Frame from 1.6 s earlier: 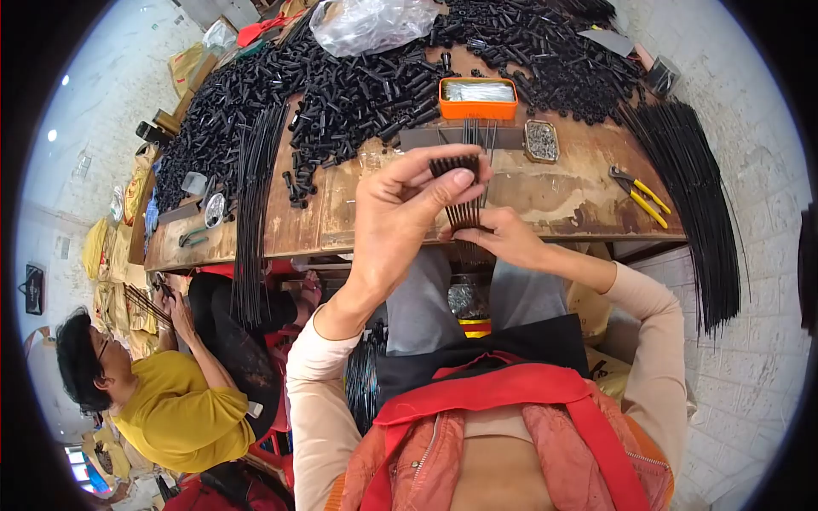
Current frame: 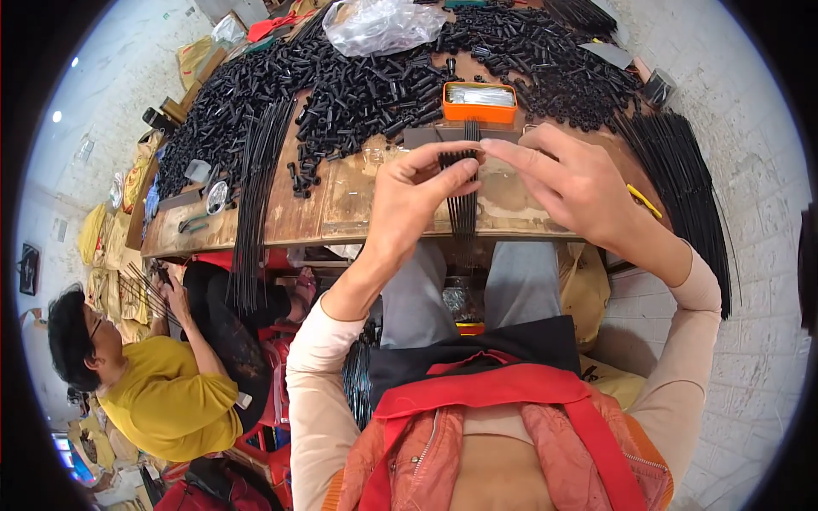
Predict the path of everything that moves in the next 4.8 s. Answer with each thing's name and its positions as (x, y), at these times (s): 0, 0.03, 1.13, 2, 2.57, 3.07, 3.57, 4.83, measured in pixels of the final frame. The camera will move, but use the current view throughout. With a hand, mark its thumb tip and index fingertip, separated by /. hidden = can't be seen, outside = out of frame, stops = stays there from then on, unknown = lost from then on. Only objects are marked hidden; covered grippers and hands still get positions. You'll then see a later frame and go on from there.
thin silver wire: hidden hidden (472, 160) (453, 163) (494, 228) (512, 261) (489, 288) (500, 279)
left hand: (466, 167)/(476, 149) (466, 166)/(476, 149) (473, 173)/(481, 153) (458, 176)/(465, 156) (469, 220)/(469, 192) (475, 251)/(495, 205) (456, 225)/(496, 199) (459, 232)/(492, 201)
right hand: (529, 175)/(492, 147) (531, 178)/(491, 148) (519, 167)/(504, 154) (523, 181)/(493, 159) (525, 144)/(501, 116) (487, 99)/(486, 94) (499, 136)/(486, 125) (495, 131)/(492, 126)

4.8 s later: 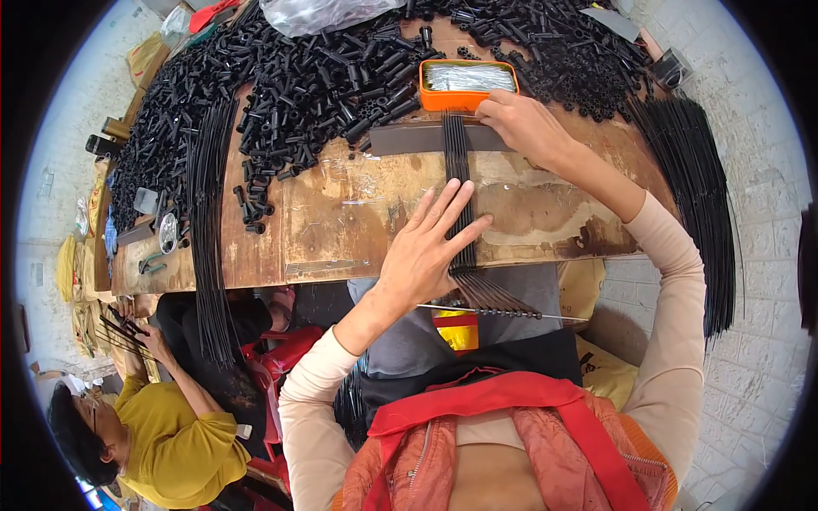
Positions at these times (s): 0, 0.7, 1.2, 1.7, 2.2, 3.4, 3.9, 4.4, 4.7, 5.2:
bundle of black umbrella ribs: (461, 230) (461, 225) (461, 218) (463, 269) hidden (514, 211) (526, 204) (525, 297) (493, 261) (486, 291)
thin silver wire: (501, 313) (499, 306) (502, 298) (461, 421) hidden hidden hidden hidden hidden hidden
right hand: (489, 120)/(486, 113) (479, 114)/(479, 108) (487, 72)/(487, 70) (504, 128)/(482, 115) (485, 123)/(471, 112) (605, 144)/(538, 158) (654, 261)/(696, 231) (565, 230)/(530, 237) (497, 282)/(478, 295) (486, 298)/(473, 294)

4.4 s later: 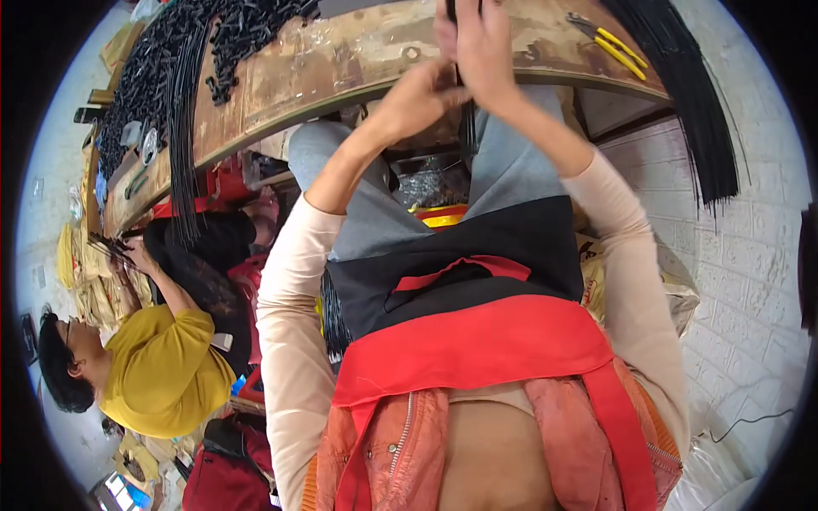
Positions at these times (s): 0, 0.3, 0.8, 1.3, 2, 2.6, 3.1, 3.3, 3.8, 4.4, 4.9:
bundle of black umbrella ribs: (464, 89) (440, 88) (429, 103) (420, 96) (421, 98) (395, 95) (427, 199) (422, 184) (421, 190) (421, 178) (428, 191)
slim black plastic runner: hidden hidden hidden hidden hidden hidden hidden (299, 80) (313, 90) (347, 98) hidden
thick black flanged plastic runner: hidden hidden hidden hidden hidden hidden hidden (279, 108) (305, 119) (321, 127) (342, 130)
left hand: (462, 101)/(462, 70) (436, 176)/(448, 157) (385, 161)/(396, 148) (296, 10)/(286, 3) (275, 25)/(277, 24) (393, 6)/(391, 11) (289, 14)/(303, 6) (306, 79)/(318, 75) (313, 90)/(326, 82) (340, 105)/(352, 100) (359, 112)/(369, 108)
right hand: outside/(438, 12) (438, 91)/(425, 114) (429, 106)/(418, 111) (403, 101)/(408, 104) (405, 105)/(411, 104) (415, 80)/(389, 97) (393, 144)/(389, 145) (393, 139)/(388, 141) (389, 146)/(385, 148) (392, 141)/(389, 146) (400, 157)/(399, 161)

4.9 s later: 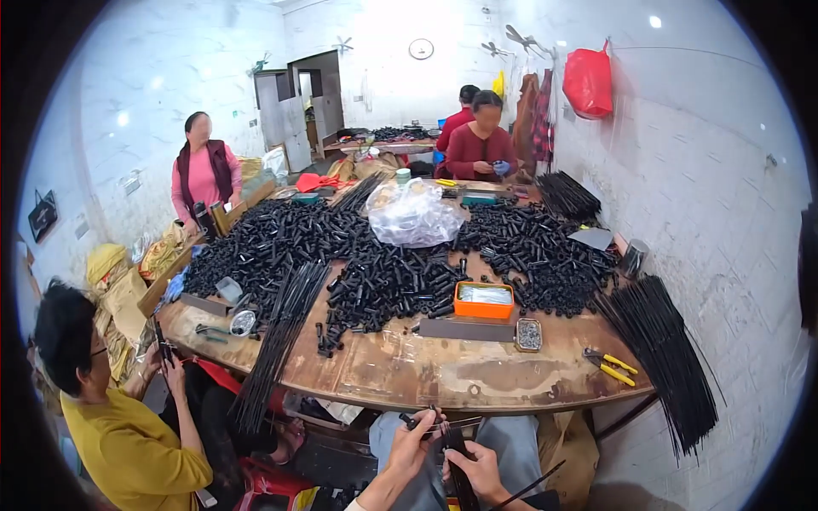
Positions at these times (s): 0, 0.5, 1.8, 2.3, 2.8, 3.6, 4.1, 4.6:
thick black flanged plastic runner: (412, 422) (398, 416) (406, 425) (405, 424) (410, 424) (399, 436) (405, 434) (406, 432)
left hand: (429, 414)/(435, 412) (415, 403)/(417, 403) (427, 418)/(431, 417) (428, 417)/(430, 416) (431, 418)/(431, 420) (430, 428)/(434, 419) (435, 432)/(436, 419) (436, 431)/(437, 418)

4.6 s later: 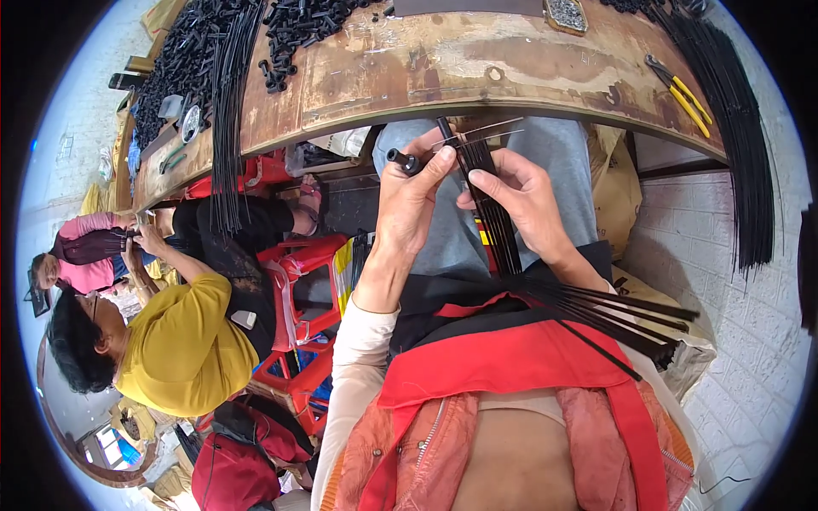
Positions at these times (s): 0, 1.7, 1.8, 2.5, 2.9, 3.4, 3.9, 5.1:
slim black plastic runner: (447, 133) (448, 146) (448, 146) (447, 143) (444, 149) (445, 159) (444, 145) hidden
thick black flanged plastic runner: (405, 161) (399, 171) (400, 171) (411, 164) (412, 166) (408, 178) (380, 147) (428, 113)
thin silver wire: (478, 139) (475, 153) (475, 153) (475, 150) (476, 154) (472, 164) (468, 152) (465, 149)
thin silver wire: (478, 129) (472, 143) (473, 143) (473, 141) (475, 144) (468, 153) (465, 142) (462, 140)
left hand: (449, 152)/(448, 131) (444, 170)/(446, 157) (444, 171)/(446, 157) (442, 162)/(454, 151) (437, 168)/(462, 155) (444, 178)/(461, 164) (408, 128)/(433, 101) (427, 121)/(432, 103)
right hand: (477, 171)/(470, 170) (477, 187)/(464, 181) (477, 186)/(466, 180) (475, 187)/(460, 176) (478, 187)/(458, 176) (476, 195)/(457, 187) (471, 185)/(454, 177) (468, 180)/(453, 174)

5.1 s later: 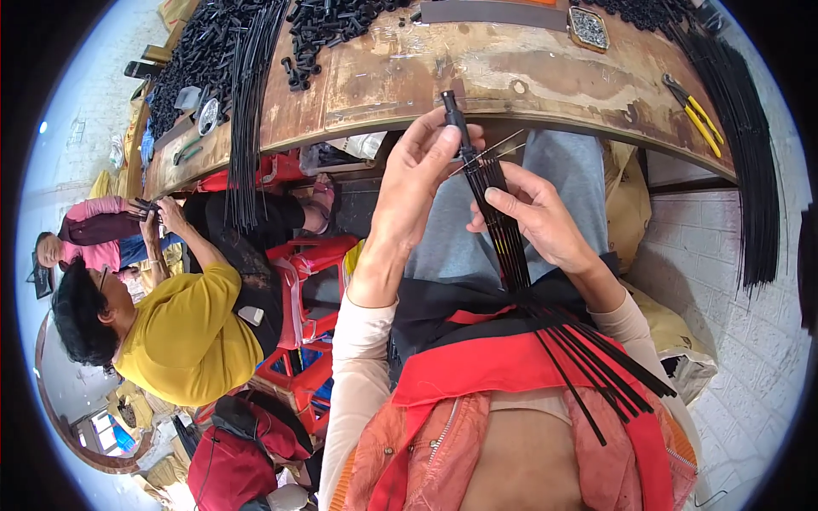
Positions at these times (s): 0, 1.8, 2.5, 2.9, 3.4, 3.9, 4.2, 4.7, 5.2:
bundle of black umbrella ribs: (507, 249) (512, 251) (511, 248) (510, 250) (510, 250) (510, 246) (508, 243) (494, 208) (468, 223)
thick black flanged plastic runner: (456, 123) (457, 127) (459, 130) (460, 128) (456, 132) (454, 128) (454, 125) (443, 112) (413, 133)
thin silver wire: (489, 160) (494, 154) (495, 154) (495, 156) (494, 158) (492, 152) (492, 150) (499, 138) (475, 159)
thin silver wire: (487, 151) (492, 147) (494, 147) (492, 146) (488, 149) (487, 144) (487, 141) (493, 127) (472, 148)
left hand: (456, 131)/(459, 112) (468, 172)/(450, 150) (461, 167)/(440, 118) (462, 167)/(441, 111) (462, 170)/(442, 114) (459, 168)/(435, 112) (463, 165)/(439, 111) (458, 171)/(447, 134) (429, 183)/(424, 146)
right hand: (491, 191)/(476, 184) (495, 184)/(476, 173) (496, 187)/(475, 180) (493, 187)/(473, 178) (494, 190)/(473, 180) (494, 184)/(473, 172) (492, 183)/(472, 170) (485, 180)/(465, 163) (461, 203)/(459, 187)

